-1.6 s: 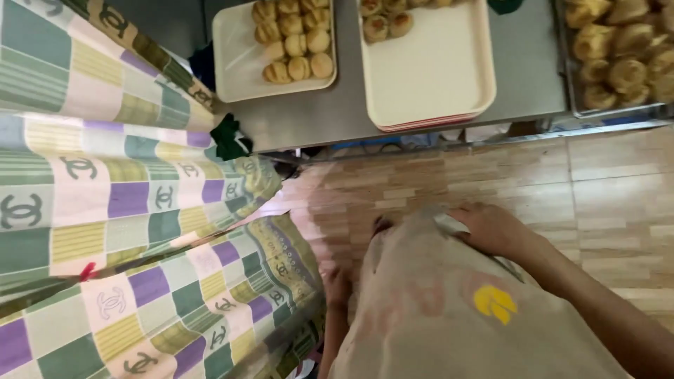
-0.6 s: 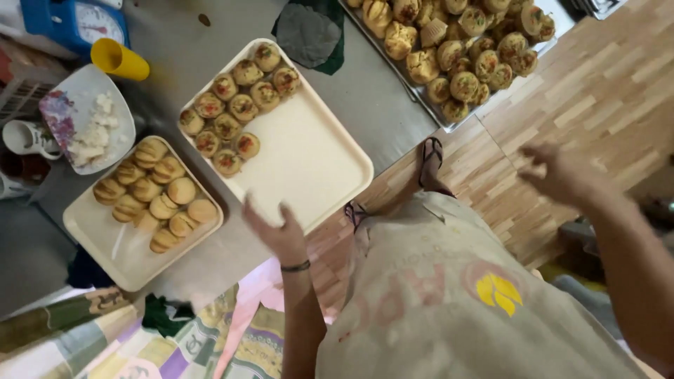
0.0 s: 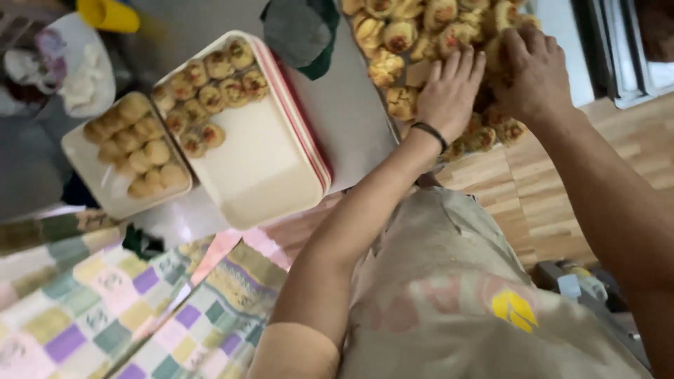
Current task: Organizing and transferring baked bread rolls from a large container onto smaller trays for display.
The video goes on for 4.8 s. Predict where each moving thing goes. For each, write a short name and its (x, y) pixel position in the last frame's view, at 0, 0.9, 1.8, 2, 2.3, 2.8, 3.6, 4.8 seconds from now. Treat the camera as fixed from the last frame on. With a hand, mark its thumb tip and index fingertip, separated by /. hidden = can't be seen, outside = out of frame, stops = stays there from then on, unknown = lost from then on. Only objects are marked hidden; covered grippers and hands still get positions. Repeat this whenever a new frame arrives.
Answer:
small round topped roll: hidden (296, 128) (230, 124) hidden hidden hidden (223, 133) (223, 133)
small round topped roll: hidden (408, 105) (242, 125) stops
small round topped roll: hidden hidden hidden hidden (460, 51) (329, 104) (263, 120) (263, 120)
left hand: (460, 85)/(479, 50) (305, 135)/(289, 109) (245, 140)/(223, 115) (255, 133)/(235, 115) (266, 135)/(238, 117) (262, 127)/(244, 114) (309, 141)/(303, 116) (315, 174)/(309, 166)
right hand: (496, 82)/(504, 36) (402, 124)/(410, 92) (273, 135)/(262, 103) (380, 82)/(386, 59) (452, 65)/(461, 37) (329, 111)/(325, 97) (390, 172)/(393, 142) (408, 149)/(407, 131)

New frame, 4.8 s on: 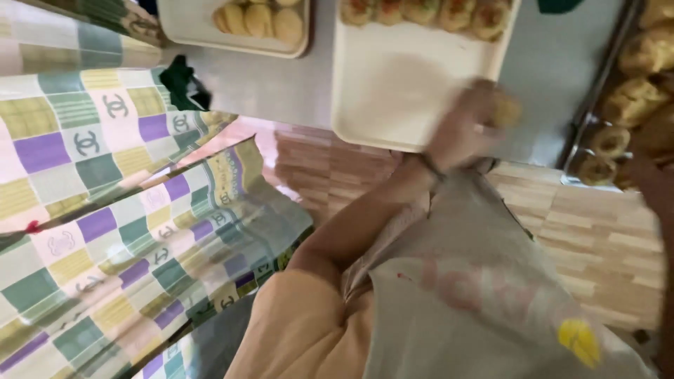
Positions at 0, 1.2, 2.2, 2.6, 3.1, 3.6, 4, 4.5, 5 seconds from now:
small round topped roll: (502, 109) (349, 37) (353, 46) stops
small round topped roll: hidden hidden (636, 167) (420, 58) stops
small round topped roll: hidden hidden outside (463, 81) (440, 56) (450, 63) stops
small round topped roll: hidden hidden hidden hidden (597, 141) (597, 141) (554, 147) (497, 156) (357, 94)
small round topped roll: hidden hidden hidden hidden outside outside outside (588, 139) (474, 77)
left hand: (510, 119)/(514, 106) (394, 72)/(378, 36) (630, 181)/(651, 146) (421, 74)/(416, 46) (423, 78)/(432, 35) (618, 127)/(646, 106) (648, 122)/outside (501, 173)/(508, 140) (365, 108)/(355, 77)
right hand: (620, 148)/(643, 128) (629, 165)/(661, 146) outside (455, 98)/(473, 69) (426, 80)/(452, 43) outside outside (621, 182)/(631, 171) (463, 97)/(483, 67)

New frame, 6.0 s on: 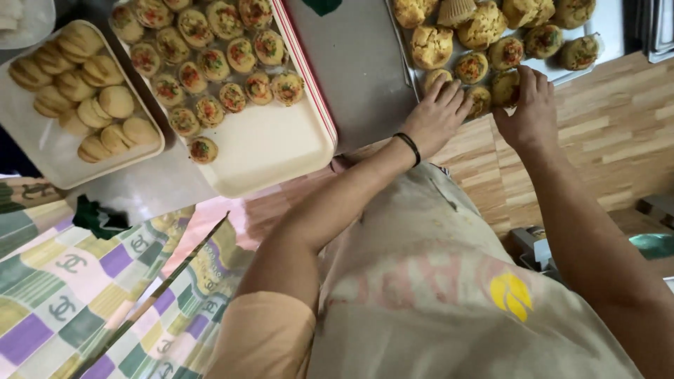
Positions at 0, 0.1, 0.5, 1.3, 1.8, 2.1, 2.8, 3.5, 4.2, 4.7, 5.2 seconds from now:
small round topped roll: hidden hidden (450, 123) (308, 138) (229, 146) stops
small round topped roll: (505, 88) (504, 87) (531, 87) (252, 124) (253, 137) stops
small round topped roll: (437, 81) (437, 81) (437, 81) (437, 81) (437, 81) (441, 87) (446, 113) (281, 124) (278, 134) stops
small round topped roll: (479, 101) (479, 101) (479, 101) (479, 101) (476, 103) (480, 102) (485, 109) (303, 121) (304, 128) stops
round topped roll: (471, 66) (471, 66) (471, 66) (471, 66) (471, 66) (471, 66) (471, 66) (471, 66) (471, 66) (437, 79) (399, 93)
round topped roll: (579, 53) (579, 53) (579, 53) (579, 53) (579, 53) (579, 53) hidden hidden (585, 55) (572, 73) (502, 59)
left hand: (453, 119)/(473, 98) (457, 119)/(472, 96) (444, 132)/(451, 113) (255, 157)/(241, 124) (402, 128)/(410, 98) (440, 113)/(446, 81) (444, 123)/(444, 102) (284, 138)/(281, 114) (380, 125)/(380, 94) (480, 92)/(492, 76) (399, 108)/(410, 83)
right hand: (496, 107)/(521, 66) (497, 106)/(520, 65) (515, 87)/(519, 75) (270, 150)/(258, 110) (467, 117)/(485, 90) (505, 96)/(511, 86) (471, 118)/(494, 99) (314, 134)/(303, 105) (536, 72)/(570, 36) (563, 86)/(596, 61) (520, 34)/(521, 32)

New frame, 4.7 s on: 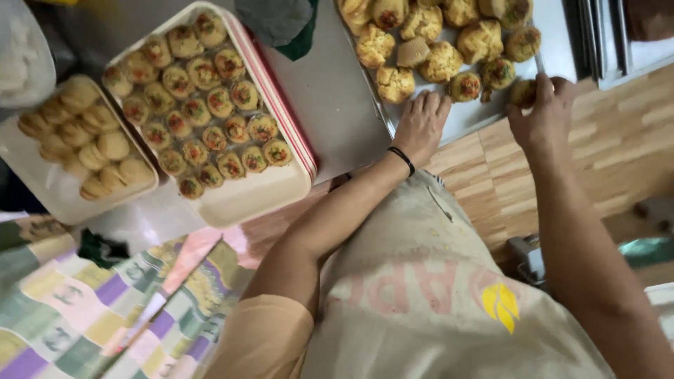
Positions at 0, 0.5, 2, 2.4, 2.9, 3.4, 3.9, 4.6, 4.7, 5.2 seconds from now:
round topped roll: (395, 109) (358, 123) (123, 102) stops
round topped roll: (523, 93) (456, 84) (143, 86) stops
round topped roll: (464, 86) hidden hidden hidden (362, 99) (181, 62) hidden hidden hidden hidden
round topped roll: (498, 73) hidden (494, 81) (477, 88) (457, 96) (186, 59) (199, 64) stops
round topped roll: hidden hidden hidden hidden hidden hidden hidden (406, 78) (402, 90) (154, 139)
round topped roll: hidden hidden hidden hidden hidden hidden (472, 49) (532, 74) (530, 75) (188, 124)
left hand: (439, 115)/(448, 100) (358, 137)/(366, 114) (456, 108)/(474, 91) (475, 99)/(480, 88) (366, 118)/(364, 99) (196, 73)/(162, 43) (198, 94)/(167, 45) (419, 88)/(417, 56) (396, 99)/(390, 68) (174, 139)/(149, 128)
right hand: (513, 107)/(540, 83) (467, 63)/(468, 61) (490, 97)/(525, 63) (486, 98)/(511, 67) (441, 89)/(448, 75) (197, 74)/(174, 36) (306, 71)/(306, 29) (535, 74)/(568, 50) (520, 79)/(537, 71) (208, 136)/(188, 95)

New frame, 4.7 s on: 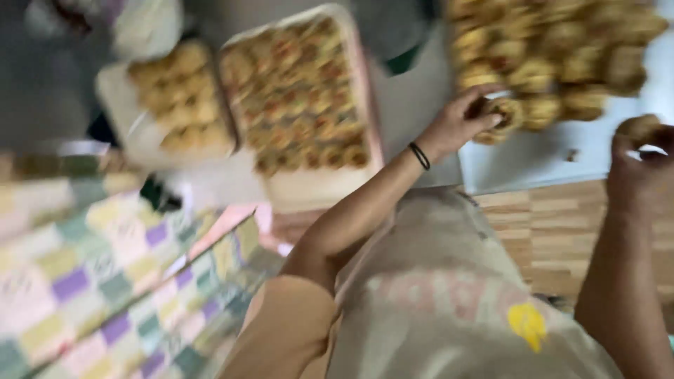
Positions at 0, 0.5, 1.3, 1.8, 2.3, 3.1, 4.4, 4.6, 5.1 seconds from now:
round topped roll: (502, 114) (255, 101) (247, 104) stops
round topped roll: (638, 131) (296, 95) (273, 97) stops
round topped roll: hidden hidden hidden hidden (470, 97) hidden (292, 99) stops
round topped roll: hidden hidden hidden (636, 60) (589, 74) (323, 79) (321, 98) stops
round topped roll: hidden hidden hidden hidden hidden hidden (410, 96) (259, 144) (246, 136)
round topped roll: hidden hidden hidden hidden hidden hidden (521, 100) (312, 143) (275, 135)
left hand: (493, 121)/(496, 89) (275, 105)/(256, 90) (357, 95)/(345, 68) (573, 41)/(598, 9) (475, 111)/(475, 71) (307, 103)/(306, 70) (420, 109)/(402, 76) (276, 146)/(260, 133) (262, 138)/(239, 123)
right hand: (622, 131)/(644, 128) (305, 110)/(302, 69) (550, 76)/(578, 45) (623, 76)/(657, 44) (573, 80)/(592, 71) (320, 103)/(329, 65) (527, 111)/(536, 70) (314, 153)/(315, 122) (283, 152)/(279, 121)

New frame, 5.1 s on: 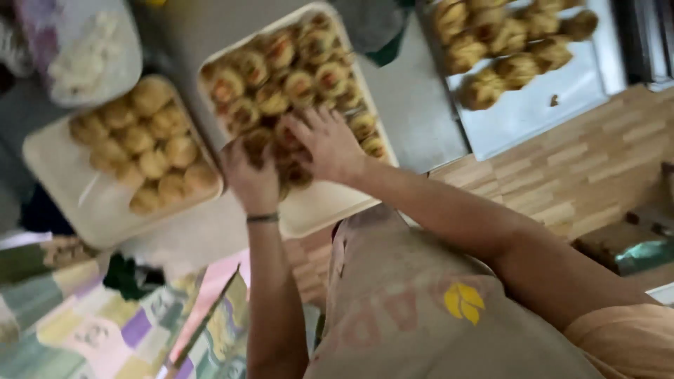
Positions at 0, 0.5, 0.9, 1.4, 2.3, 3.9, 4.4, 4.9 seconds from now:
small round topped roll: (313, 167) (313, 167) (313, 167) (313, 167) hidden (290, 175) (291, 180) (320, 157)
round topped roll: (256, 145) (269, 143) stops
round topped roll: hidden (509, 14) (500, 42) (488, 79) (323, 120) stops
round topped roll: (580, 25) (580, 25) (578, 38) (504, 62) (349, 111) (349, 105) stops
left hand: (273, 144)/(245, 133) (464, 61)/(471, 31) (487, 22)/(499, 6) (482, 88)/(473, 59) (336, 141)/(321, 113) (309, 175)/(275, 161) (305, 182)/(267, 180) (333, 159)/(302, 143)
right hand: (303, 150)/(295, 115) (586, 47)/(602, 3) (575, 57)/(586, 25) unknown

